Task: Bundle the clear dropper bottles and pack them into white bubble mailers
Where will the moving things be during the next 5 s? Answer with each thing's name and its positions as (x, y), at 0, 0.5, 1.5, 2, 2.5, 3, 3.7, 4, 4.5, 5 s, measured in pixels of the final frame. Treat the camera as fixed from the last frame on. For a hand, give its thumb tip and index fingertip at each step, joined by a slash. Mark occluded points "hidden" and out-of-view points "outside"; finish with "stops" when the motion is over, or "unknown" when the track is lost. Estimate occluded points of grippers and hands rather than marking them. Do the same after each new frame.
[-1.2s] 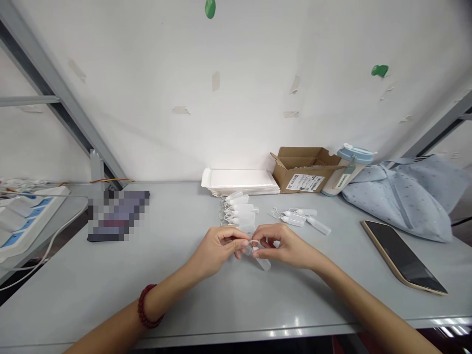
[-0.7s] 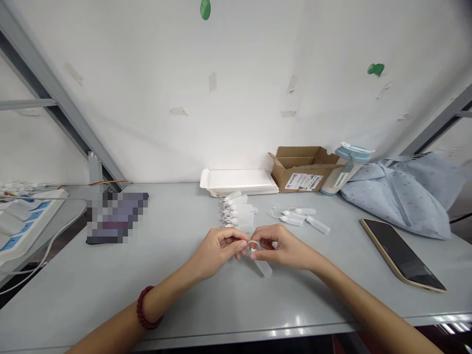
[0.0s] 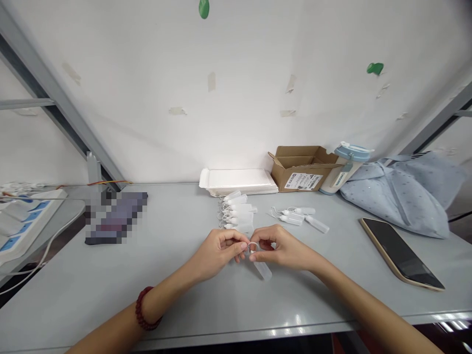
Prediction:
clear dropper bottle: (261, 266) (262, 271) (256, 256) (250, 236) (251, 236) (251, 230) (252, 234) (251, 236) (243, 235) (243, 236)
left hand: (249, 244)/(252, 249) (249, 247)/(252, 252) (243, 238)/(243, 244) (237, 228)/(237, 234) (238, 229)/(238, 235) (236, 223)/(239, 228) (239, 230)/(237, 246) (240, 232)/(235, 247) (233, 233)/(225, 247) (233, 230)/(220, 245)
right hand: (250, 259)/(254, 257) (249, 263)/(252, 258) (249, 250)/(248, 231) (251, 239)/(247, 247) (250, 240)/(246, 246) (252, 236)/(248, 232) (252, 238)/(253, 232) (250, 241)/(251, 235) (254, 236)/(252, 232) (254, 238)/(254, 234)

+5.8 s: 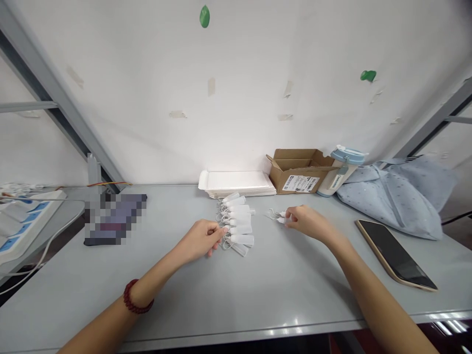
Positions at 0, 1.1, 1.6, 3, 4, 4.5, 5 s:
clear dropper bottle: (288, 221) (259, 248) (257, 250) (258, 251) (257, 250) (259, 237) (243, 225)
left hand: (228, 229)/(215, 243) (237, 234)/(238, 242) (239, 238)/(242, 246) (240, 240)/(240, 250) (242, 247)/(238, 258) (240, 241)/(240, 250) (227, 225)/(232, 229)
right hand: (289, 222)/(288, 222) (255, 250)/(256, 252) (253, 252)/(254, 254) (253, 254)/(256, 258) (249, 255)/(250, 258) (249, 243)/(250, 243) (253, 228)/(251, 226)

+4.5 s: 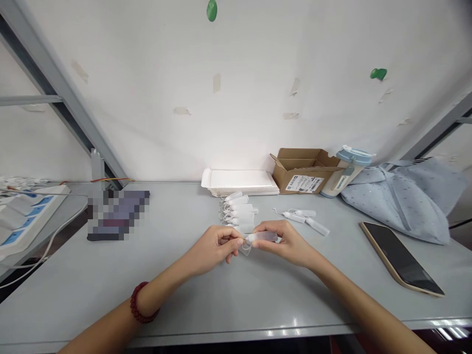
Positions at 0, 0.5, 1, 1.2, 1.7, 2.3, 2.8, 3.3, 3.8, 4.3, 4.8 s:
clear dropper bottle: (263, 237) (247, 224) stops
clear dropper bottle: (294, 216) (294, 216) (294, 216) (294, 216) (294, 216) (292, 217) (291, 217) (273, 223) (263, 236) (262, 237) (258, 241)
left hand: (244, 240)/(243, 250) (230, 224)/(234, 227) (230, 225)/(235, 223) (232, 226)/(235, 220) (238, 250)/(234, 242) (241, 249)/(233, 246) (241, 246)/(234, 246) (240, 238)/(240, 233) (240, 235)/(245, 233) (242, 236)/(245, 242) (245, 235)/(240, 250)
right hand: (253, 243)/(253, 243) (257, 227)/(254, 226) (255, 227)/(256, 231) (256, 226)/(256, 231) (256, 224)/(256, 227) (287, 210)/(281, 209) (288, 217)/(284, 218) (267, 223)/(264, 221) (258, 233)/(250, 237) (258, 233)/(254, 233) (254, 236)/(250, 237)

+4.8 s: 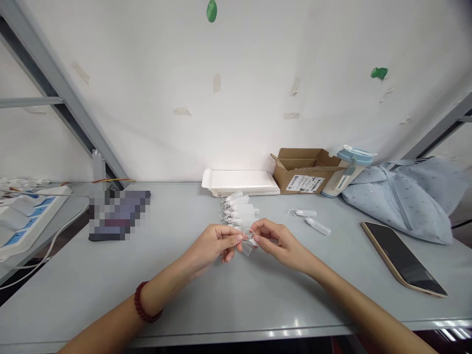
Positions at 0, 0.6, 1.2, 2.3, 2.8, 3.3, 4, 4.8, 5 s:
clear dropper bottle: (259, 241) (258, 241) (258, 244) (259, 242) (248, 227) (247, 231) stops
left hand: (246, 235)/(241, 250) (246, 235)/(243, 249) (249, 240)/(244, 255) (243, 239)/(240, 250) (231, 228)/(233, 230) (232, 234)/(234, 238) (232, 233)/(233, 236) (229, 226)/(230, 228) (230, 227)/(231, 228)
right hand: (254, 236)/(251, 238) (254, 237)/(251, 238) (251, 240)/(250, 238) (251, 247)/(248, 243) (258, 232)/(256, 227) (257, 237)/(258, 231) (257, 238)/(257, 230) (301, 215)/(300, 209) (309, 221)/(315, 216)

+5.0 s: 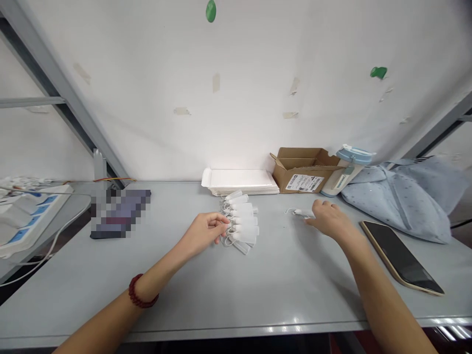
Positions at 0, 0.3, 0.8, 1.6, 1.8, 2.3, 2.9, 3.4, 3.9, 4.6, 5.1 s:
clear dropper bottle: (314, 223) (315, 224) (283, 215) (262, 231) (264, 227) (265, 226) (258, 235) (259, 236) (259, 236) (259, 243) (258, 244)
left hand: (229, 225)/(229, 226) (230, 225)/(230, 227) (230, 225)/(231, 227) (239, 230)/(243, 236) (240, 232)/(245, 236) (239, 228)/(241, 239) (241, 229)/(240, 242) (241, 230)/(239, 243) (241, 232)/(240, 244) (245, 241)/(242, 251) (247, 242)/(241, 252)
right hand: (307, 220)/(313, 215) (314, 227)/(314, 227) (279, 217)/(279, 217) (261, 235)/(254, 228) (264, 233)/(258, 226) (265, 231)/(259, 225) (260, 241)/(251, 234) (259, 241)/(252, 233) (260, 241)/(252, 234) (259, 248)/(251, 244) (257, 249)/(248, 246)

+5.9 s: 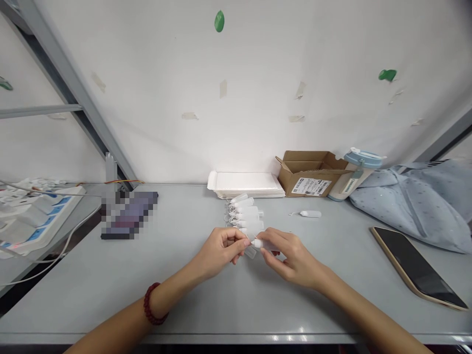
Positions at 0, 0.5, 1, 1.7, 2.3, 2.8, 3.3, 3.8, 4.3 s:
clear dropper bottle: (266, 245) (265, 244) (234, 197) (244, 203) stops
clear dropper bottle: (310, 213) (310, 213) hidden hidden (311, 214) (296, 209) (270, 226) (270, 228) (269, 230)
left hand: (251, 240)/(247, 251) (250, 240)/(248, 252) (218, 199)/(219, 202) (225, 207)/(228, 194) (228, 216)/(232, 202) (224, 213)/(228, 207) (241, 227)/(247, 219) (241, 227)/(244, 220) (243, 227)/(247, 232)
right hand: (264, 251)/(255, 244) (260, 250)/(254, 242) (283, 212)/(279, 209) (297, 207)/(293, 206) (314, 217)/(304, 212) (292, 211)/(288, 207) (267, 233)/(259, 222) stops

